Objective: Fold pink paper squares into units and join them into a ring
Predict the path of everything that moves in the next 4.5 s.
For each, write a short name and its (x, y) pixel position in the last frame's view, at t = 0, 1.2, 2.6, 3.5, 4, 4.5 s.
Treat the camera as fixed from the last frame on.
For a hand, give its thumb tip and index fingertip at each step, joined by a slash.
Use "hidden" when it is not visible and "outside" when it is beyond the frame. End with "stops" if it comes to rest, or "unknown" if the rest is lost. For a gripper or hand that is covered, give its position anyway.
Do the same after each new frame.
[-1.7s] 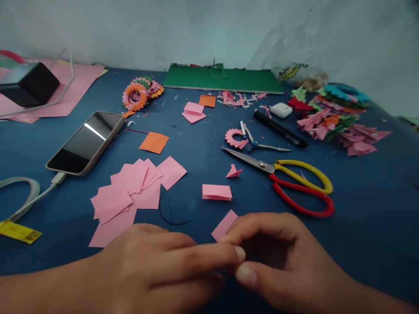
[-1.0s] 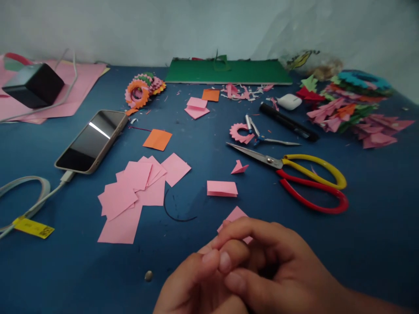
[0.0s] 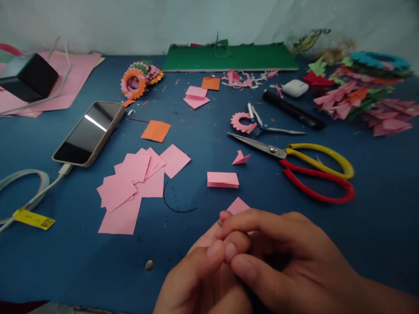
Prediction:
right hand: (228, 267)/(215, 262) (250, 241)/(246, 248) (263, 232)/(259, 247) (239, 255)/(239, 273) (243, 263)/(246, 274) (251, 264)/(258, 287)

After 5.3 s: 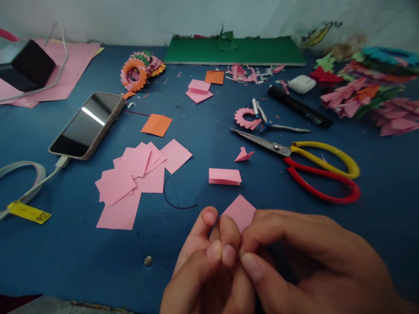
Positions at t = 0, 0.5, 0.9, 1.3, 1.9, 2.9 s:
right hand: (249, 255)/(245, 271) (232, 254)/(237, 268) (257, 257)/(246, 253) (278, 237)/(269, 202) (263, 234)/(281, 223) (239, 238)/(240, 237)

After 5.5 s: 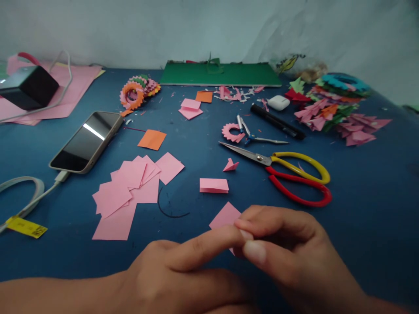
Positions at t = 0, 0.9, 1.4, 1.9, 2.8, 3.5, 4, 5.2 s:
right hand: (234, 246)/(244, 236) (236, 245)/(243, 226) (234, 235)/(225, 238) (230, 235)/(228, 252) (244, 263)/(248, 246) (237, 276)/(226, 257) (229, 262)/(226, 246) (230, 253)/(227, 252)

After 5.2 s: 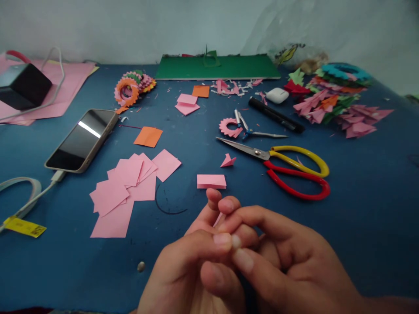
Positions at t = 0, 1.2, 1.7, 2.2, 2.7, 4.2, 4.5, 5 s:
left hand: (234, 234)/(219, 196) (235, 284)/(243, 295) (237, 304)/outside unknown
right hand: (224, 248)/(222, 247) (224, 231)/(218, 233) (223, 248)/(219, 231) (223, 244)/(226, 232) (219, 254)/(227, 237) (213, 272)/(214, 254) (208, 273)/(193, 248) (201, 279)/(196, 268)

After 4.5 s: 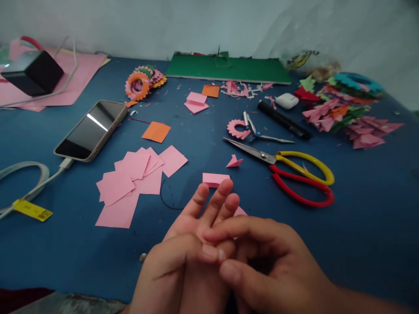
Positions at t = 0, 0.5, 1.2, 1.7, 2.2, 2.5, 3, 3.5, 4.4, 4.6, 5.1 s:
left hand: (218, 254)/(205, 188) (213, 265)/(206, 188) (215, 261)/(202, 190) (225, 258)/(207, 192) (236, 259)/(211, 198) (239, 259)/(215, 197) (237, 258)/(218, 200) (238, 260)/(217, 203) (239, 257)/(214, 202) (237, 258)/(214, 202) (236, 258)/(218, 205)
right hand: (214, 266)/(199, 242) (207, 272)/(201, 262) (210, 263)/(206, 262) (221, 269)/(214, 256) (234, 244)/(234, 251) (236, 252)/(236, 260) (242, 237)/(237, 255) (237, 242)/(239, 263) (237, 238)/(236, 257) (239, 241)/(237, 260) (238, 244)/(235, 261)

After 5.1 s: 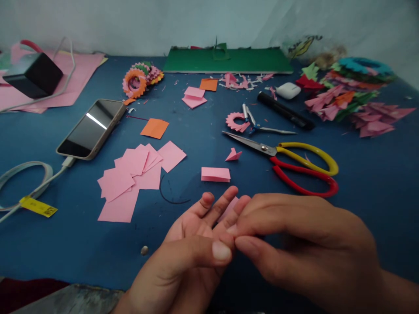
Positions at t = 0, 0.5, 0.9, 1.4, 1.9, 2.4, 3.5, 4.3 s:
left hand: (232, 247)/(215, 197) (235, 256)/(222, 199) (227, 247)/(212, 197) (213, 222)/(205, 191) (213, 231)/(205, 191) (216, 240)/(206, 191) (232, 280)/(213, 193) (241, 241)/(208, 196)
right hand: (233, 234)/(229, 249) (239, 234)/(234, 257) (234, 234)/(228, 242) (228, 244)/(218, 237) (225, 250)/(220, 248) (230, 246)/(228, 255) (225, 235)/(233, 255) (233, 247)/(228, 242)

